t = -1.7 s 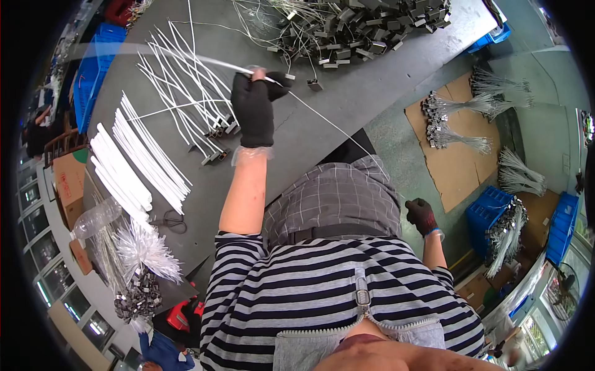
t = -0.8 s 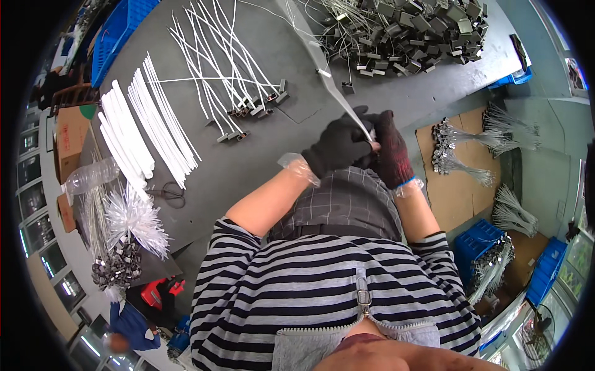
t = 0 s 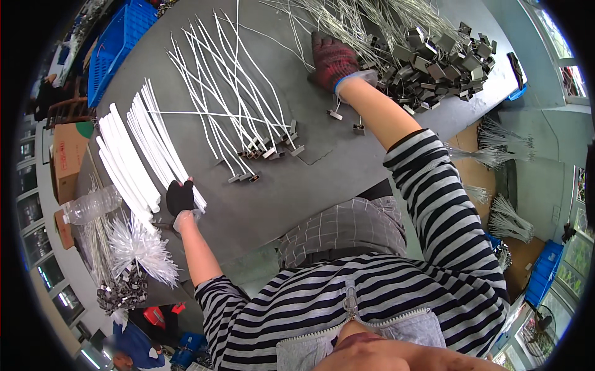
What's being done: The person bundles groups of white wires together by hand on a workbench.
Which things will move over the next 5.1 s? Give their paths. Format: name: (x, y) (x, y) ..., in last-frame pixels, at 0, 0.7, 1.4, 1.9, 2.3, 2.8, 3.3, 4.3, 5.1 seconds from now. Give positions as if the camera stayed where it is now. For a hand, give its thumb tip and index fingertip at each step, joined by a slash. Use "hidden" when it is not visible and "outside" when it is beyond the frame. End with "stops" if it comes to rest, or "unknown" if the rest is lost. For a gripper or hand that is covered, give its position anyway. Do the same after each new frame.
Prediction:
bunch of white sleeve tubes: (167, 148) (151, 157) (265, 52) (188, 103) (285, 82) (216, 112) (274, 68) (298, 100) (259, 100)
thin wire with metal end piece: hidden (296, 51) (314, 75) (333, 112) (377, 166) (377, 183) (372, 183) (356, 171) (246, 110)
left hand: (192, 179)/(181, 188) (183, 169)/(184, 173) (276, 109)/(271, 107) (309, 142)/(308, 138) (352, 120)/(356, 122) (309, 115)/(318, 114) (335, 134)/(334, 137) (341, 152)/(342, 150) (284, 143)/(284, 151)
right hand: (313, 62)/(319, 32) (334, 66)/(334, 74) (357, 135)/(358, 122) (366, 170)/(365, 159) (404, 222)/(400, 227) (409, 239)/(410, 244) (406, 230)/(407, 238) (382, 189)/(376, 182) (329, 167)/(330, 149)

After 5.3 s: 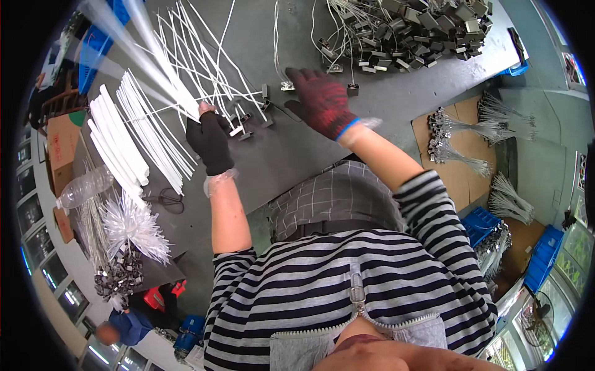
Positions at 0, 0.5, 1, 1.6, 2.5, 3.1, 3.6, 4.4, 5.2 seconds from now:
bunch of white sleeve tubes: (158, 67) (195, 61) (252, 27) (275, 26) (298, 36) (248, 50) (205, 21) (352, 45) (251, 14)
thin wire with metal end piece: (276, 42) (321, 39) (397, 149) (393, 144) (269, 26) (255, 32) (255, 32) (255, 32) hidden
thin wire with metal end piece: hidden hidden hidden hidden hidden (342, 81) (377, 127) (367, 107) hidden
left hand: (204, 105)/(213, 111) (308, 91)/(312, 89) (340, 73)/(344, 75) (356, 102)/(357, 103) (307, 86)/(307, 90) (317, 79)/(325, 83) (321, 58)/(328, 60) (368, 100)/(366, 104) (277, 55)/(274, 62)
right hand: (293, 93)/(297, 76) (348, 98)/(344, 92) (414, 217)/(414, 230) (402, 181)/(408, 187) (354, 108)/(354, 101) (363, 139)/(360, 137) (404, 209)/(406, 219) (390, 140)/(388, 153) (351, 72)/(355, 63)

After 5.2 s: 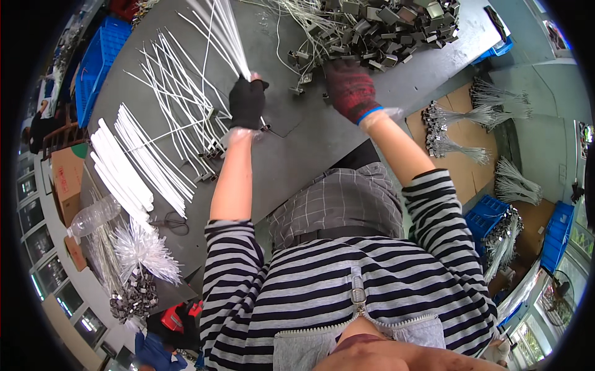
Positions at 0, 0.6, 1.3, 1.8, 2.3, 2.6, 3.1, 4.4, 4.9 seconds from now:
bunch of white sleeve tubes: (228, 39) (155, 88) (248, 55) (196, 53) (278, 45) (216, 60) (194, 70) (173, 52) (239, 44)
thin wire with metal end piece: hidden hidden (339, 85) (365, 144) (372, 145) (350, 123) (244, 66) hidden hidden
thin wire with metal end piece: hidden hidden hidden hidden hidden hidden (326, 68) (356, 144) (343, 119)
left hand: (257, 75)/(257, 82) (232, 93)/(243, 96) (330, 104)/(334, 108) (320, 85)/(330, 90) (359, 128)/(357, 127) (336, 102)/(339, 111) (236, 108)/(238, 113) (283, 75)/(291, 77) (323, 96)/(328, 106)
right hand: (330, 81)/(333, 72) (338, 72)/(344, 68) (373, 123)/(373, 124) (410, 217)/(408, 226) (389, 156)/(385, 159) (377, 140)/(370, 150) (330, 102)/(336, 93) (410, 200)/(413, 207) (373, 145)/(364, 148)

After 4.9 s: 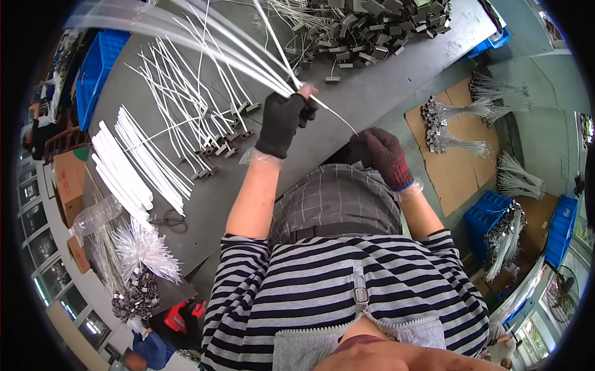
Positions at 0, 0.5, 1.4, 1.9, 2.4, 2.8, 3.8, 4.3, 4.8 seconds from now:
bunch of white sleeve tubes: (223, 45) (194, 64) (258, 60) (151, 77) (267, 20) (227, 57) (234, 53) (158, 78) (97, 108)
thin wire with metal end piece: (330, 111) (226, 73) hidden hidden hidden hidden hidden hidden hidden
thin wire with metal end piece: hidden hidden (356, 115) (339, 128) (346, 126) (253, 86) hidden hidden hidden
thin wire with metal end piece: hidden hidden hidden hidden hidden hidden (335, 92) (342, 133) (328, 125)
left hand: (308, 89)/(315, 98) (247, 108)/(251, 124) (338, 88)/(345, 94) (276, 75)/(288, 78) (333, 107)/(334, 114) (297, 109)/(303, 119) (328, 97)/(333, 97) (279, 76)/(288, 76) (197, 76)/(208, 75)
right hand: (362, 136)/(354, 140) (308, 94)/(314, 77) (385, 172)/(386, 174) (405, 199)/(409, 209) (370, 147)/(372, 154) (327, 117)/(319, 112) (365, 148)/(360, 151) (407, 197)/(410, 207) (402, 169)/(407, 176)

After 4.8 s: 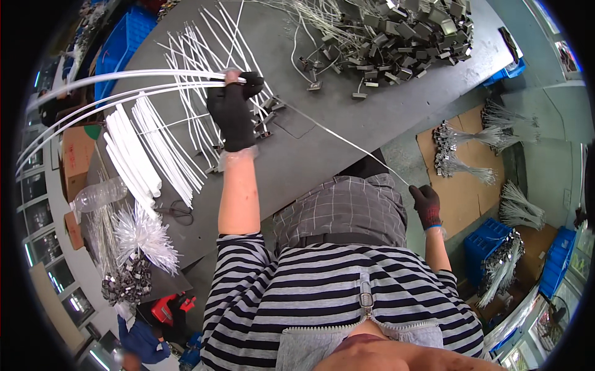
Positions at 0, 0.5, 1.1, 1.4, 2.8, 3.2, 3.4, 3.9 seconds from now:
bunch of white sleeve tubes: (125, 85) (134, 107) (282, 49) (313, 61) (161, 85) (244, 41) (282, 47) (288, 57)
thin wire with metal end piece: (344, 139) (337, 134) (346, 122) (280, 67) hidden hidden hidden hidden
thin wire with metal end piece: (294, 46) (294, 46) (294, 46) (294, 46) (362, 149) (360, 137) (363, 137) (315, 81)
left hand: (231, 73)/(241, 73) (235, 82)/(247, 79) (343, 114)/(348, 120) (317, 119)/(324, 127) (278, 84)/(289, 83) (314, 94)/(317, 97) (350, 115)/(351, 115) (364, 134)/(365, 144)
right hand: (411, 189)/(415, 196) (406, 192)/(411, 199) (376, 144)/(375, 152) (331, 123)/(330, 116) (415, 211)/(417, 219) (403, 191)/(407, 200) (385, 160)/(389, 171) (375, 141)/(370, 157)

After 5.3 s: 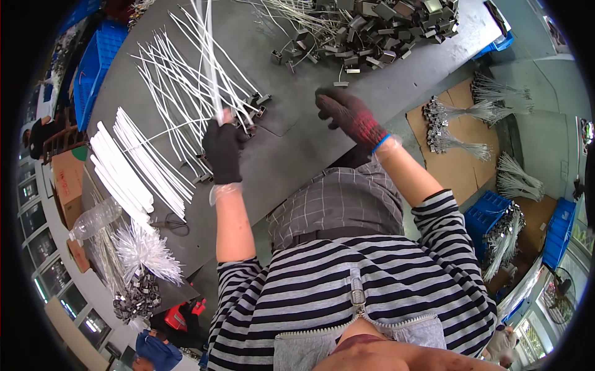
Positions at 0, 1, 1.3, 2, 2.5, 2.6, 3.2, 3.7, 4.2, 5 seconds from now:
bunch of white sleeve tubes: (212, 65) (235, 60) (255, 62) (287, 54) (215, 53) (197, 67) (246, 56) (159, 60) (233, 58) (245, 69)
thin wire with metal end piece: hidden (334, 99) (368, 149) (336, 119) (217, 90) hidden hidden hidden hidden hidden
thin wire with metal end piece: hidden hidden hidden hidden hidden hidden (316, 77) (349, 140) (330, 115) (252, 76)
left hand: (229, 113)/(237, 122) (317, 102)/(321, 103) (323, 90)/(331, 94) (325, 104)/(331, 107) (229, 110)/(236, 114) (205, 118)/(214, 119) (318, 90)/(324, 91) (277, 77)/(284, 76) (319, 100)/(318, 86) (272, 110)/(272, 103)
right hand: (319, 99)/(319, 95) (369, 155)/(364, 153) (418, 210)/(418, 219) (363, 151)/(355, 146) (298, 91)/(299, 70) (292, 55)/(287, 36) (359, 146)/(362, 141) (410, 198)/(414, 207) (359, 148)/(352, 142) (310, 102)/(307, 85)

